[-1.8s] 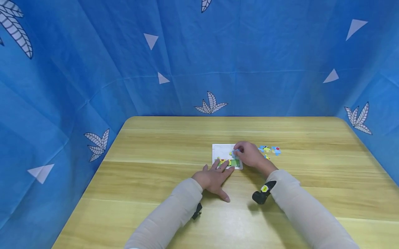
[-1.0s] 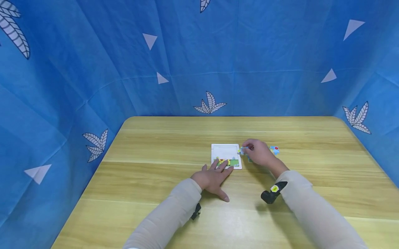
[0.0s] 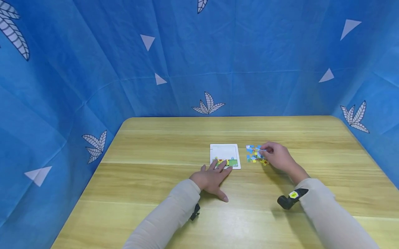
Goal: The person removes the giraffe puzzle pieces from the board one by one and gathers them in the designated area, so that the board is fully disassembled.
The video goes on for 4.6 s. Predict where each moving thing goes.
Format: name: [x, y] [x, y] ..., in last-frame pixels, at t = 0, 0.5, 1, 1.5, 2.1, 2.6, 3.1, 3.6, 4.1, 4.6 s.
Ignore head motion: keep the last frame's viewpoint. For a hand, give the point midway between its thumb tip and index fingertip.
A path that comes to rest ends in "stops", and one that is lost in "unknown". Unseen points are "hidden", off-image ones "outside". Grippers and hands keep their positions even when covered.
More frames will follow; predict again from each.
light blue puzzle piece with yellow tab: [260, 154] [271, 156] [277, 160] stops
right hand: [260, 151] [272, 153] [278, 157] [276, 157] [276, 156] [277, 155] [269, 147] [252, 145] [230, 152] [220, 158]

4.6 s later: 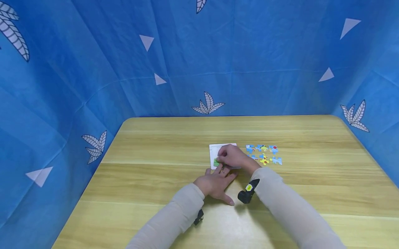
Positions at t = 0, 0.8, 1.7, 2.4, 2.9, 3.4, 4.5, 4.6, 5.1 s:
green corner puzzle piece with dark mark: [216, 162] [217, 162] [226, 154] [244, 158] [252, 167] [253, 170] [254, 165] stops
right hand: [219, 158] [219, 157] [226, 150] [244, 151] [253, 161] [254, 165] [256, 160] stops

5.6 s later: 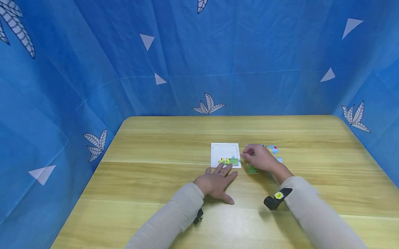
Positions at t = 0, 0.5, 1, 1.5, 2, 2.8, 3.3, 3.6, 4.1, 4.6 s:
yellow and green giraffe legs puzzle piece: [225, 161] [225, 161] [225, 161] [225, 161] [225, 161] [225, 156] [234, 151] [243, 152] [253, 157] [264, 165]
right hand: [243, 155] [232, 155] [228, 156] [229, 157] [229, 157] [228, 153] [237, 150] [245, 149] [255, 152] [266, 160]

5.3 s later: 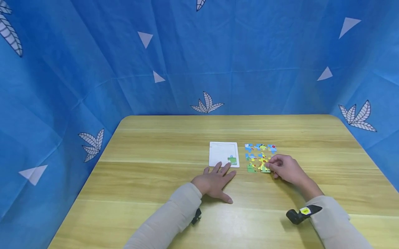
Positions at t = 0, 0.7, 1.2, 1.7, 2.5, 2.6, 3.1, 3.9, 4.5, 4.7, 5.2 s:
right hand: [267, 165] [267, 165] [266, 168] [266, 166] [253, 158] [250, 157] [237, 156] [233, 156] stops

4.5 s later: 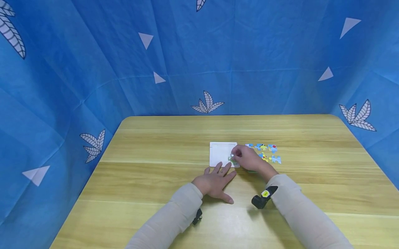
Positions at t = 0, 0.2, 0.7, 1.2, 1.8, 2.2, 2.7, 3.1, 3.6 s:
plain green corner puzzle piece: [232, 158] [232, 157] [233, 157] [242, 153] [261, 156] [275, 162] [279, 171] stops
right hand: [233, 155] [232, 156] [233, 155] [241, 151] [260, 153] [273, 159] [278, 165] stops

